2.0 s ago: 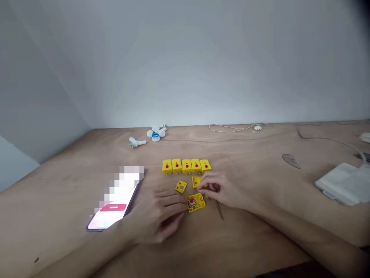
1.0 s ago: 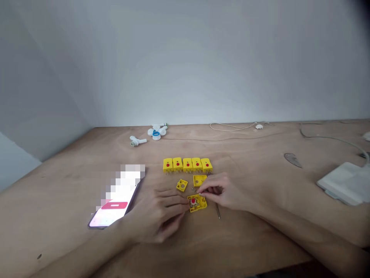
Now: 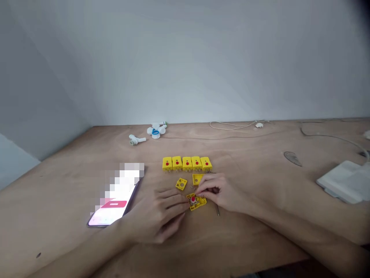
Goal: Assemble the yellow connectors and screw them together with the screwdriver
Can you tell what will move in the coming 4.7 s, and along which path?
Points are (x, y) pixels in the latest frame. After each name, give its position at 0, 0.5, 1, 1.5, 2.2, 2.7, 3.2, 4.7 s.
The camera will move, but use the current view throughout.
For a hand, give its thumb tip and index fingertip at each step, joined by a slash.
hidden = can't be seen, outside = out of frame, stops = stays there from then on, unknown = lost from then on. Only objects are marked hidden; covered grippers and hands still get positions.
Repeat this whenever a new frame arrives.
yellow connector body with red button: (197, 202) (196, 201) (196, 199) (196, 203) (187, 194) (181, 191) (185, 191) (190, 202)
left hand: (181, 214)/(197, 210) (181, 211)/(195, 208) (187, 208)/(189, 195) (190, 213)/(187, 200) (185, 198)/(188, 183) (181, 192)/(186, 186) (182, 197)/(185, 189) (185, 207)/(193, 192)
right hand: (198, 194)/(195, 196) (198, 192)/(195, 196) (205, 192)/(199, 193) (208, 203)/(196, 198) (204, 189)/(200, 193) (204, 190)/(199, 192) (205, 189)/(199, 191) (197, 191)/(193, 190)

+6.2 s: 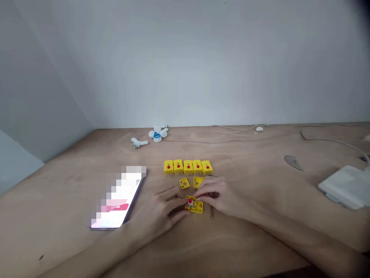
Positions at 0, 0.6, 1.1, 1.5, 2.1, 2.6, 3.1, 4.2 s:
right hand: (197, 200)/(193, 200) (200, 203)/(198, 206) (200, 204)/(198, 209) (200, 203)/(196, 210) (204, 201)/(197, 208) (205, 200)/(195, 207) (201, 202)/(196, 209) (203, 199)/(196, 207)

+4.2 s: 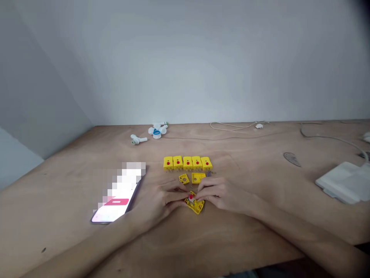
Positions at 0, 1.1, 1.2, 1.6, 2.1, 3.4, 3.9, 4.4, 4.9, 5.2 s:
left hand: (187, 202)/(196, 199) (189, 209)/(189, 201) (189, 209)/(190, 197) (190, 209)/(191, 201) (191, 210)/(189, 202) (190, 210)/(186, 203) (190, 209)/(186, 203) (190, 209)/(186, 202) (189, 209)/(186, 203) (189, 212)/(188, 201)
right hand: (202, 194)/(195, 202) (201, 198)/(198, 197) (201, 198)/(198, 198) (202, 197)/(199, 200) (204, 197)/(200, 202) (204, 198)/(196, 202) (207, 198)/(197, 204) (207, 197)/(195, 202) (207, 195)/(197, 202) (208, 199)/(199, 206)

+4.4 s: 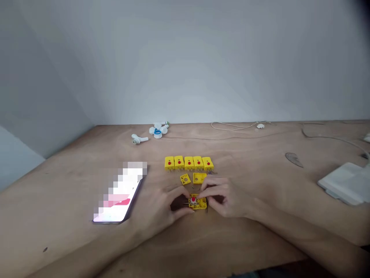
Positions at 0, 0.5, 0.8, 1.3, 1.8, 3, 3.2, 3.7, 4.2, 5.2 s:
yellow connector body with red button: (198, 202) (198, 202) (197, 202) (197, 201) (195, 199) (195, 199) (195, 198) (195, 198) (195, 198) (190, 197)
left hand: (191, 209)/(187, 202) (191, 209)/(188, 203) (190, 212)/(189, 201) (191, 210)/(189, 204) (189, 207)/(191, 205) (189, 205)/(192, 205) (189, 205)/(192, 206) (189, 206)/(191, 201) (189, 206)/(192, 205) (186, 201)/(185, 199)
right hand: (209, 197)/(197, 202) (209, 196)/(198, 202) (209, 200)/(200, 206) (209, 202)/(200, 208) (209, 199)/(197, 204) (209, 199)/(198, 205) (209, 200)/(198, 205) (210, 197)/(197, 201) (210, 200)/(197, 206) (202, 204)/(195, 191)

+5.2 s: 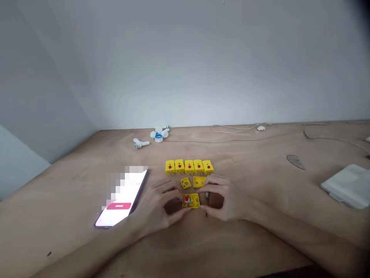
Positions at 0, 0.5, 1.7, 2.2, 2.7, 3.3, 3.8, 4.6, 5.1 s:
small square yellow cover with holes: (186, 183) (186, 183) (184, 184) (182, 190) (176, 191) (179, 188) (178, 193) (176, 187) (186, 198)
left hand: (186, 205)/(186, 203) (185, 209)/(188, 197) (171, 192)/(185, 188) (180, 192)/(180, 197) (174, 189)/(182, 190) (175, 193)/(183, 190) (171, 190)/(178, 194) (178, 190)/(179, 183) (186, 201)/(187, 194)

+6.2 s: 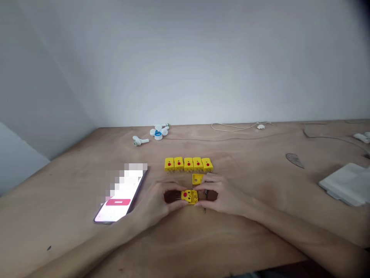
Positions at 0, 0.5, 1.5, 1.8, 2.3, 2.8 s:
small square yellow cover with holes: (187, 196) (187, 196) (193, 197) (194, 198) (194, 197) (192, 196)
right hand: (196, 205)/(192, 191) (196, 205)/(193, 191) (197, 201)/(195, 191) (195, 201)/(199, 195) (195, 200)/(196, 189) (198, 198)/(195, 190)

